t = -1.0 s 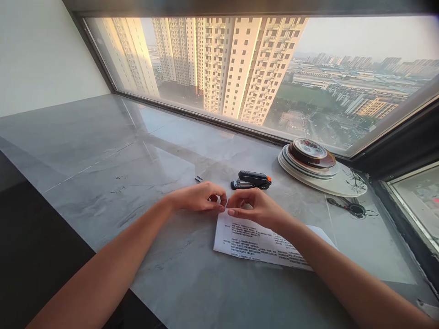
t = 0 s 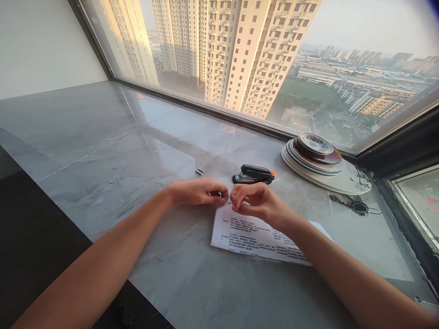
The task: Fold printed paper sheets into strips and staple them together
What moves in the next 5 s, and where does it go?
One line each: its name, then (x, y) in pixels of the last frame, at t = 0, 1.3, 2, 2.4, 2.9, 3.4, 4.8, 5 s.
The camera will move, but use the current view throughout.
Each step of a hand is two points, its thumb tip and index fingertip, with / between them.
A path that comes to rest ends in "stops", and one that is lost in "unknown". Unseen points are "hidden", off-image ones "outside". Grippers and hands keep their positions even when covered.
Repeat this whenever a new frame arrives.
folded printed paper strip: (269, 238) (276, 242) (278, 237) (279, 236) (282, 230) (280, 226) stops
left hand: (226, 204)/(222, 207) (226, 207)/(222, 210) (226, 206)/(225, 208) (221, 203)/(226, 206) (223, 211)/(233, 210) (225, 215)/(234, 209) (221, 211)/(235, 206) (221, 208)/(234, 208)
right hand: (233, 210)/(237, 214) (241, 221)/(251, 226) (226, 207)/(231, 207) (229, 209)/(230, 212) (233, 207)/(233, 217) (240, 211)/(234, 222) (238, 215)/(235, 223) (238, 215)/(234, 223)

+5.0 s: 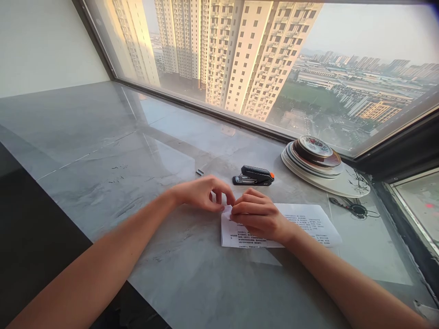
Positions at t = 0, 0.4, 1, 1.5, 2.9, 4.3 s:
folded printed paper strip: (280, 226) (279, 225) (279, 229) (280, 232) (288, 232) (284, 233)
left hand: (222, 209)/(234, 209) (222, 205)/(232, 208) (231, 203)/(233, 200) (227, 206)/(230, 199) (233, 206)/(230, 208) (238, 201)/(238, 203)
right hand: (238, 215)/(234, 224) (238, 213)/(233, 222) (231, 203)/(229, 208) (231, 204)/(233, 204) (233, 200)/(239, 201) (252, 202)/(259, 204)

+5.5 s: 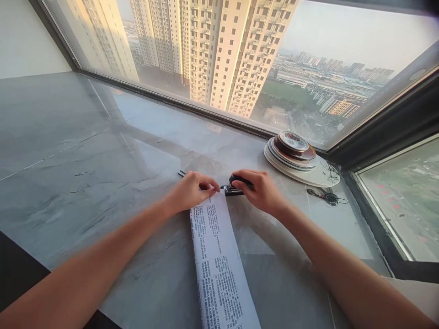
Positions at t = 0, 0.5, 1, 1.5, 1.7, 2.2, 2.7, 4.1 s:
folded printed paper strip: (219, 265) (221, 269) (222, 268) (222, 268) (223, 269) (224, 269) (249, 246) (237, 235)
black stapler with orange button: (239, 186) (236, 189) (233, 189) (233, 189) (233, 190) (237, 186) (243, 172) (244, 170)
left hand: (216, 191)/(221, 194) (217, 192)/(223, 197) (216, 192)/(223, 197) (214, 192)/(223, 198) (214, 192)/(222, 197) (217, 191)/(221, 193) (210, 186)/(218, 179) (219, 248)/(241, 220)
right hand: (233, 182)/(230, 181) (231, 186)/(224, 183) (229, 187)/(222, 185) (227, 188)/(222, 187) (226, 188)/(222, 187) (230, 189)/(223, 181) (243, 171)/(237, 162) (243, 170)/(238, 160)

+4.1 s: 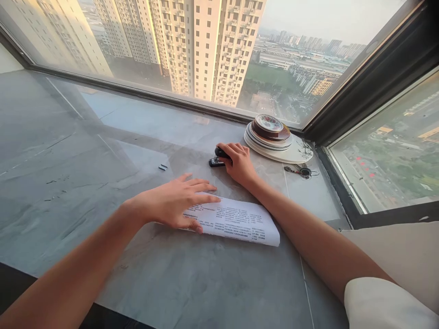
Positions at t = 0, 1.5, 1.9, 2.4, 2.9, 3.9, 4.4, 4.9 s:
folded printed paper strip: (221, 218) (203, 227) (200, 240) (207, 229) (202, 230) stops
black stapler with orange button: (223, 157) (221, 160) (220, 161) (219, 162) (223, 158) (216, 167) stops
strip of metal staples: (163, 167) (163, 167) (163, 167) (163, 167) (163, 167) (163, 167) (163, 167) (153, 174)
left hand: (202, 230)/(221, 203) (198, 187)/(204, 172) (206, 195)/(209, 179) (204, 185)/(201, 173) (189, 208)/(198, 203) (148, 182)/(160, 168) (150, 181)/(155, 173) (143, 178)/(147, 178)
right hand: (222, 157)/(216, 148) (219, 154)/(217, 151) (230, 146)/(223, 148) (219, 159)/(217, 157) (218, 159)/(220, 158) (213, 163)/(215, 165) (214, 159)/(216, 164) (224, 149)/(216, 159)

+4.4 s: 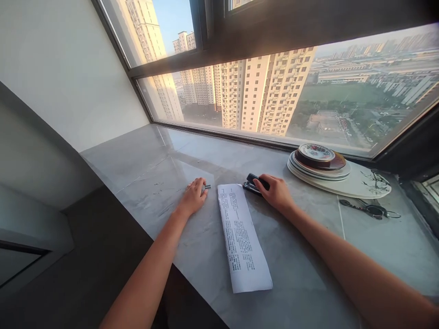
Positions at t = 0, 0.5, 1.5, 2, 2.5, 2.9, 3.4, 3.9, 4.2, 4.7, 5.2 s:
black stapler with orange button: (257, 185) (257, 184) (260, 186) (262, 187) (263, 188) (266, 195) (264, 194) (260, 179) (279, 175) (270, 178) (260, 190)
strip of metal staples: (207, 186) (203, 188) (196, 192) (199, 188) stops
left hand: (206, 190)/(209, 185) (202, 187)/(204, 188) (200, 190)/(203, 189) (200, 190)/(202, 184) (201, 190)/(203, 187) (212, 179)/(215, 177) (232, 171)/(242, 174) (231, 174)/(240, 175) (246, 176)/(247, 174) (247, 176)/(245, 173) (201, 192)/(205, 189)
right hand: (255, 180)/(256, 184) (264, 171)/(257, 180) (270, 173)/(269, 183) (278, 176)/(271, 184) (269, 177)/(268, 189) (274, 175)/(269, 186) (267, 191)/(261, 192) (266, 184)/(254, 180) (274, 177)/(275, 168) (269, 182)/(266, 172) (268, 193)/(259, 188)

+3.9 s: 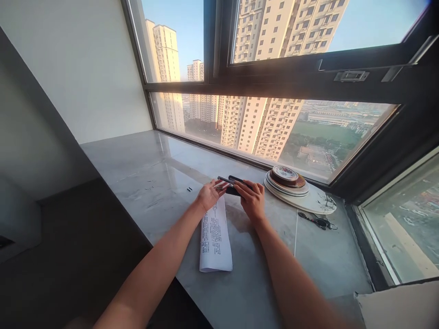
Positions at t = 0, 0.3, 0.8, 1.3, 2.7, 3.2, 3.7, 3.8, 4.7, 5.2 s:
black stapler with orange button: (237, 186) (252, 185) (245, 187) (236, 196) (236, 196) (235, 198) (235, 197) (237, 197) (252, 186) (242, 190)
strip of metal staples: (189, 189) (189, 189) (189, 189) (188, 190) (224, 193) (223, 197) hidden hidden hidden hidden
strip of metal staples: hidden hidden hidden (226, 186) (226, 186) (226, 186) (226, 186) (226, 186) (226, 186) (194, 182)
left hand: (215, 180)/(222, 181) (228, 183)/(228, 182) (229, 185)/(227, 181) (188, 192)/(192, 190) (222, 191)/(223, 190) (224, 198)/(224, 197) (223, 199)/(225, 197) (223, 197)/(226, 194) (222, 181)/(227, 180) (196, 185)/(198, 185)
right hand: (241, 191)/(232, 186) (248, 186)/(250, 180) (243, 190)/(243, 182) (242, 198)/(236, 194) (239, 200)/(233, 193) (238, 201)/(232, 194) (239, 200)/(233, 194) (240, 199)/(234, 193) (254, 190)/(251, 183) (246, 192)/(242, 186)

